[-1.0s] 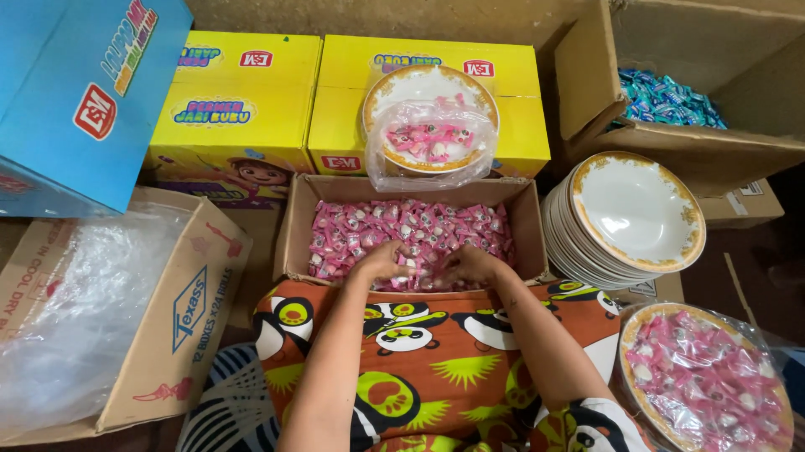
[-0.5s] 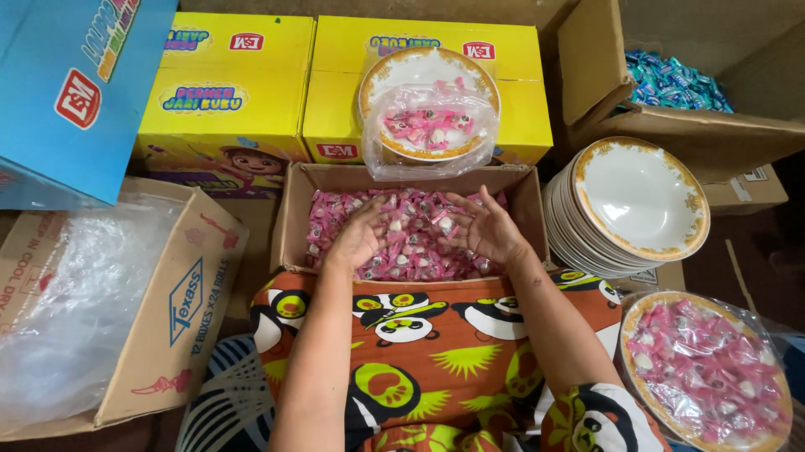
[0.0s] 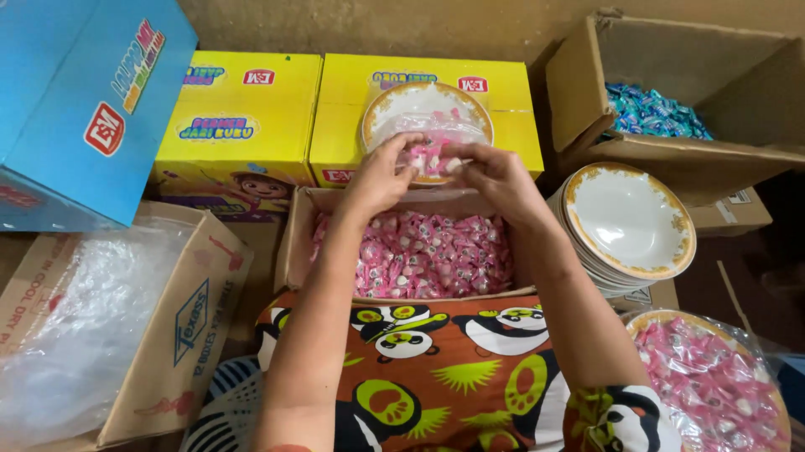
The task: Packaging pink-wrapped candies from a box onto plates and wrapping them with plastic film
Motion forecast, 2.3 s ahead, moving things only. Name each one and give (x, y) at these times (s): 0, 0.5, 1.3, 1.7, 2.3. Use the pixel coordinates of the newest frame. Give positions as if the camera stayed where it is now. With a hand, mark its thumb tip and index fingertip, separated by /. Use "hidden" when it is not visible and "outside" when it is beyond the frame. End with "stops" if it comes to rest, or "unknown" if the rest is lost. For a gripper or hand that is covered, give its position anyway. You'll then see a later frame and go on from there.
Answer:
handful of pink-wrapped candies: (431, 159) (423, 119) (425, 131) stops
clear plastic bag: (428, 136) (427, 160) (422, 139) (432, 148) (432, 148)
left hand: (412, 181)/(427, 148) (376, 230)/(384, 225) (401, 261)/(409, 255) (411, 272)/(419, 254) (417, 282)/(414, 275)
right hand: (457, 174)/(442, 152) (409, 169)/(413, 164) (445, 127)/(428, 121) (453, 270)/(446, 267) (461, 286)/(432, 272)

